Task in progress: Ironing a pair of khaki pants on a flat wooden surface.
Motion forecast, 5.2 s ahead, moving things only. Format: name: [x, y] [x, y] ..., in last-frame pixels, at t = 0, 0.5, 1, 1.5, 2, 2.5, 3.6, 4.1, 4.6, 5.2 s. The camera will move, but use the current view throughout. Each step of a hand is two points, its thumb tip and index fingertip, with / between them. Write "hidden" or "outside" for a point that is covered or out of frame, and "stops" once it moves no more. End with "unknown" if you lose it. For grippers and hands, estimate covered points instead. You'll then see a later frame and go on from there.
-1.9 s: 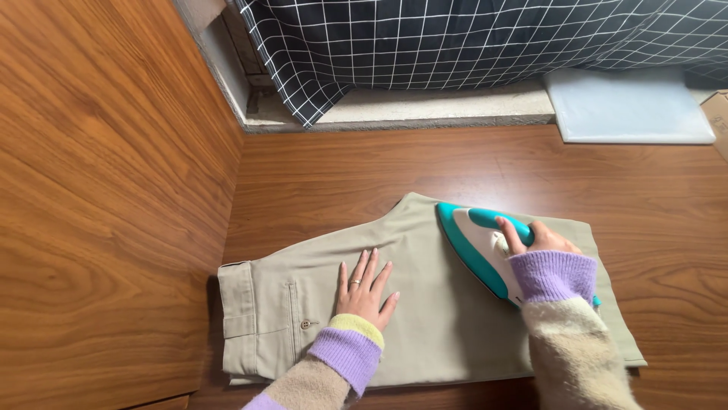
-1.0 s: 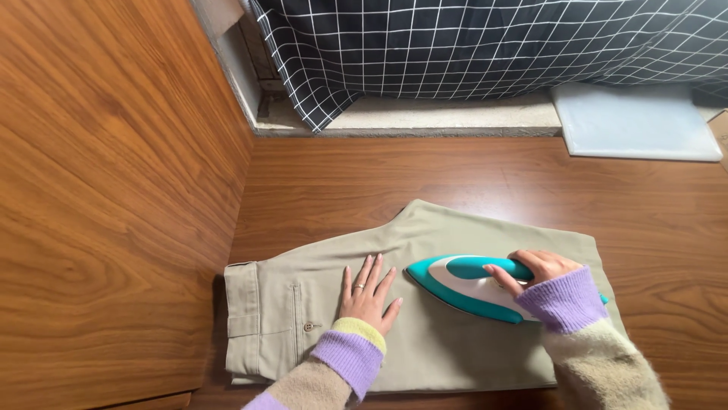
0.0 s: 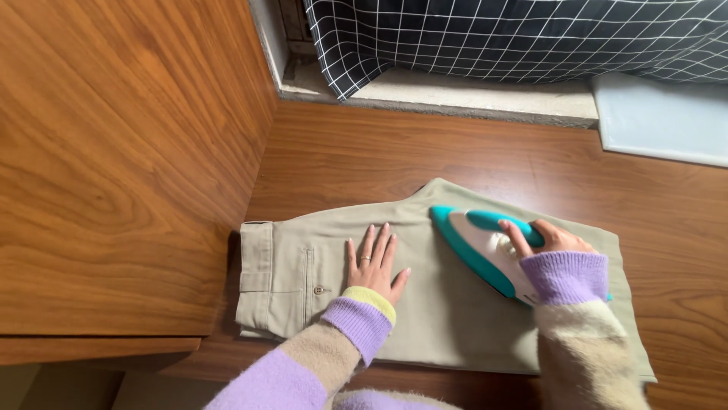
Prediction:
teal and white clothes iron: [490, 251] [479, 254] [461, 270] [442, 287] [431, 307] [476, 266] [536, 319] [553, 280] [577, 295] [575, 312]
left hand: [407, 270]/[394, 235] [402, 260]/[387, 229] [374, 282]/[360, 246] [371, 280]/[355, 244] [367, 279]/[354, 245] [376, 273]/[358, 248] [441, 273]/[433, 238] [436, 282]/[434, 251] stops
right hand: [500, 229]/[524, 238] [492, 231]/[519, 246] [469, 249]/[495, 252] [448, 272]/[469, 260] [446, 302]/[459, 282] [487, 248]/[517, 260] [562, 320]/[580, 306] [570, 267]/[595, 267] [604, 270]/[614, 314] [647, 284]/[619, 294]

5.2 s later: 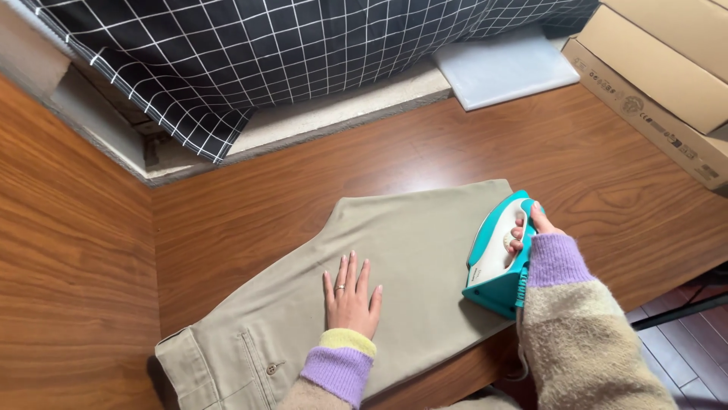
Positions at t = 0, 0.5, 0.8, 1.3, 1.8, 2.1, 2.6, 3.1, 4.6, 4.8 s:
teal and white clothes iron: [500, 251] [487, 263] [500, 250] [463, 240] [496, 229] [519, 233] [475, 298] [474, 245] [433, 273] [421, 231]
left hand: [379, 290]/[365, 262] [380, 289]/[367, 262] [379, 289]/[367, 262] [380, 290]/[366, 261] [380, 288]/[367, 260] [380, 288]/[367, 261] [378, 288]/[367, 263] [374, 288]/[360, 260] [360, 287]/[335, 261] [362, 284]/[339, 259]
right hand: [537, 201]/[523, 219] [487, 255]/[490, 246] [515, 219]/[522, 207] [467, 233]/[468, 199] [506, 204]/[528, 191] [526, 214]/[547, 202] [499, 308]/[480, 278] [474, 220]/[505, 229] [437, 260]/[458, 243] [413, 200]/[447, 209]

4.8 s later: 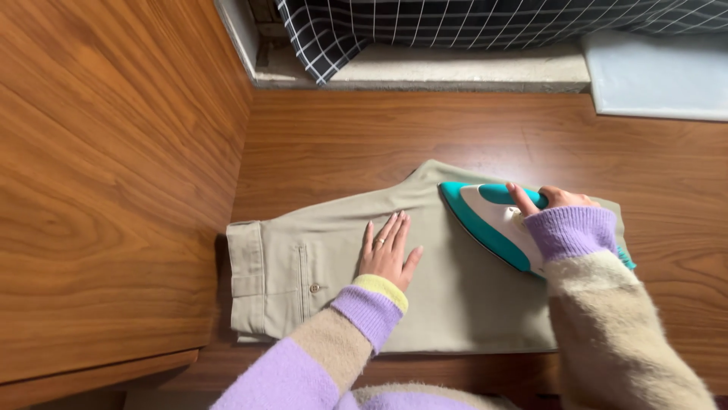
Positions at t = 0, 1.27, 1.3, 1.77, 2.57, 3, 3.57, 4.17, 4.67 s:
teal and white clothes iron: [500, 223] [484, 265] [481, 273] [559, 309] [598, 261] [602, 268] [600, 267] [544, 280] [570, 264]
left hand: [419, 249]/[406, 217] [413, 245]/[407, 226] [413, 245]/[407, 226] [420, 250]/[410, 228] [484, 257]/[479, 222] stops
right hand: [509, 189]/[538, 213] [486, 256]/[515, 251] [488, 265]/[514, 258] [579, 306]/[616, 294] [620, 241]/[642, 268] [656, 252]/[633, 260] [653, 246]/[635, 252] [565, 265]/[570, 260] [611, 243]/[603, 241]

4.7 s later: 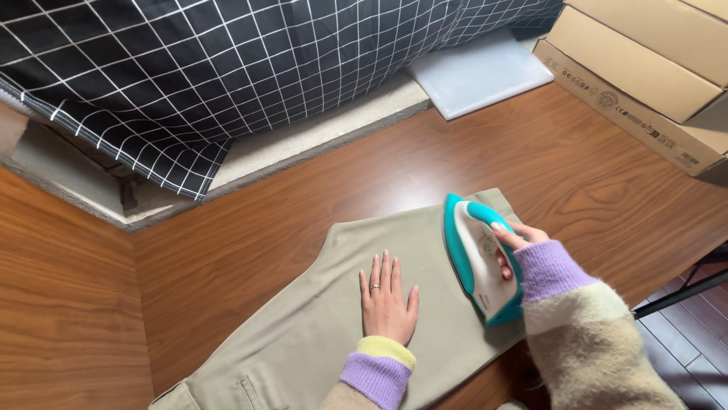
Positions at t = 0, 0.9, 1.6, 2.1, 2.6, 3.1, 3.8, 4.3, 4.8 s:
teal and white clothes iron: [482, 255] [476, 263] [476, 294] [493, 282] [483, 271] [469, 278] [450, 245] [454, 280] [440, 271]
left hand: [415, 289]/[394, 259] [413, 286]/[390, 258] [392, 280]/[375, 256] [403, 287]/[382, 263] [401, 286]/[381, 261] [394, 281]/[380, 260] [392, 280]/[378, 261] [390, 280]/[374, 264] [352, 317]/[336, 291]
right hand: [498, 225]/[495, 221] [480, 248]/[475, 232] [482, 280]/[500, 269] [505, 267]/[534, 262] [485, 248]/[518, 258] [474, 259]/[504, 254] [447, 217]/[489, 224] [455, 264]/[478, 250] [441, 252]/[465, 242]

